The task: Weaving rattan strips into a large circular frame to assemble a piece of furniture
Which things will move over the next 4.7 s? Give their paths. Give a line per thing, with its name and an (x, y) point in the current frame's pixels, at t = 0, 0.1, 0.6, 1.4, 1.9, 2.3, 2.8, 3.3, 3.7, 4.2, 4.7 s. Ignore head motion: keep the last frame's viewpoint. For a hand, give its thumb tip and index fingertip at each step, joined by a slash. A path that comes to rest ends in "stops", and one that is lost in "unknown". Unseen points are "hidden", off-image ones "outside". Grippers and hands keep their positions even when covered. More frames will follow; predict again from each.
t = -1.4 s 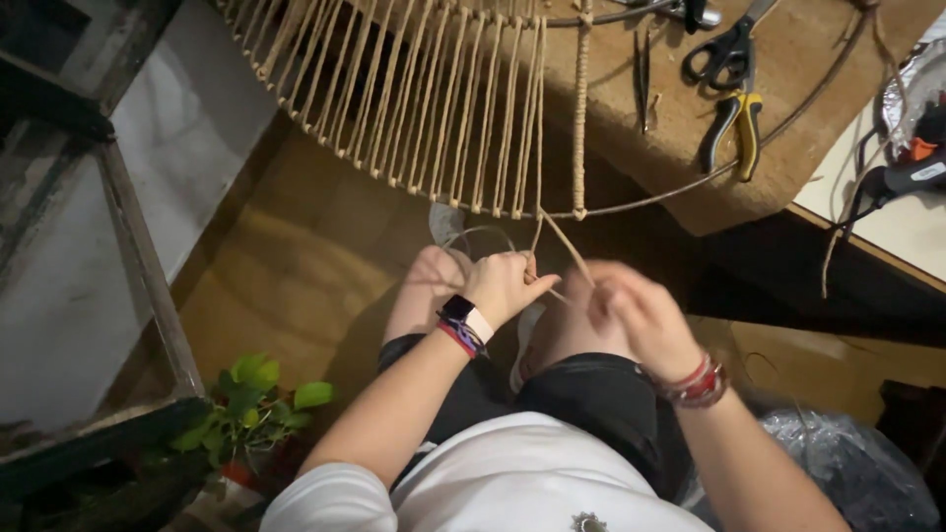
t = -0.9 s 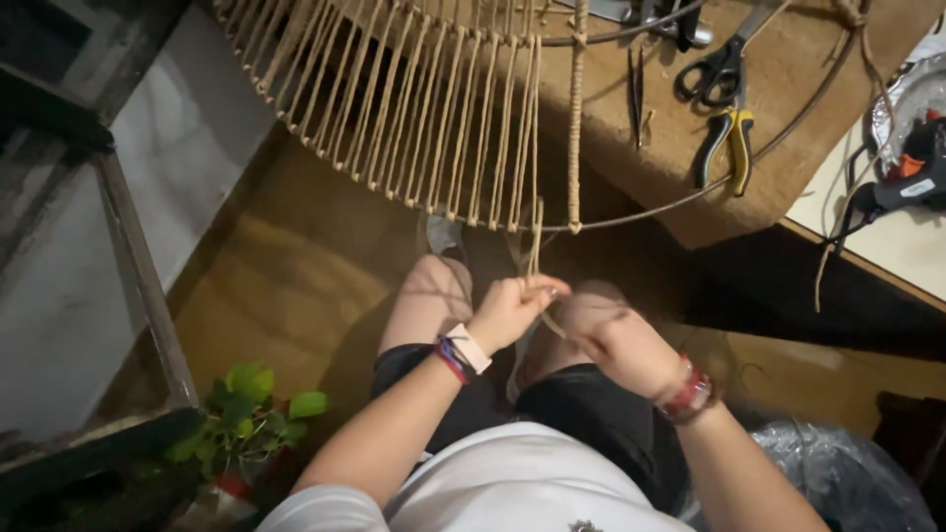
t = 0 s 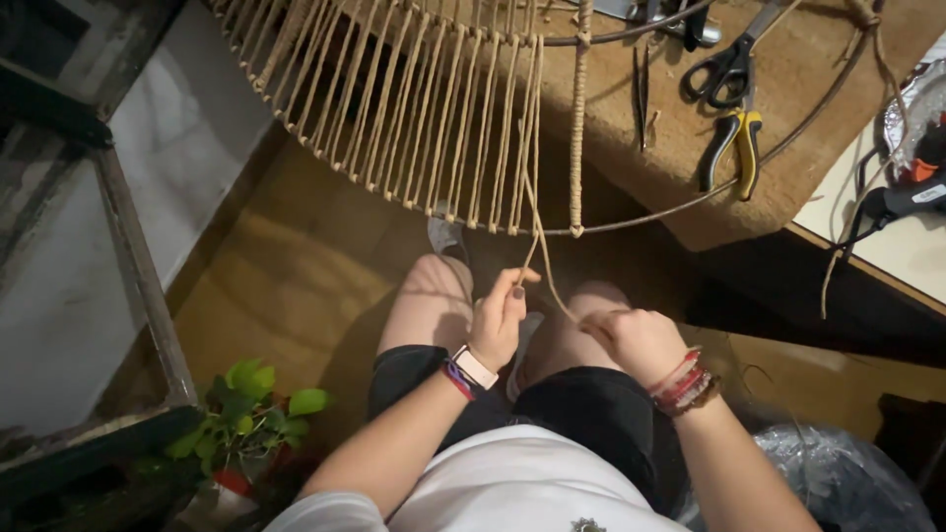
tan rattan weaving strip: (553, 288) (557, 282) (570, 271) (541, 320) (530, 162) (544, 119) outside (589, 120) (593, 238) (567, 280) (601, 75)
left hand: (522, 289)/(537, 276) (524, 279)/(542, 285) (528, 259)/(533, 284) (525, 278)/(538, 301) (518, 155)/(523, 154) (557, 228)/(559, 239) outside (549, 194)/(550, 206) (559, 161)/(580, 173) (556, 164)/(556, 177) (579, 188)/(541, 181)
right hand: (584, 324)/(584, 323) (597, 315)/(596, 306) (588, 321)/(575, 317) (580, 326)/(575, 325) (615, 166)/(589, 161) (552, 101)/(558, 106) outside outside/(590, 5) (623, 268)/(613, 260) (628, 231)/(620, 241) (635, 106)/(593, 119)

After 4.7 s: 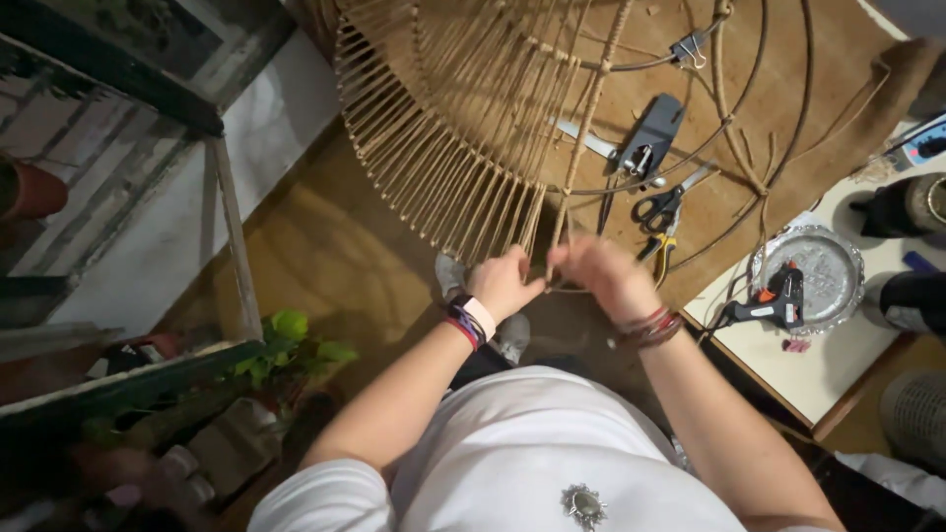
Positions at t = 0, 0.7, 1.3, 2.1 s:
tan rattan weaving strip: (568, 231) (556, 268) (563, 203) (564, 122)
left hand: (545, 286)/(526, 274) (527, 268)/(533, 237) (526, 265)/(536, 230) (554, 161)/(562, 146)
right hand: (577, 262)/(556, 258) (577, 299)/(574, 295) (580, 215)/(576, 216) (573, 95)/(564, 95)

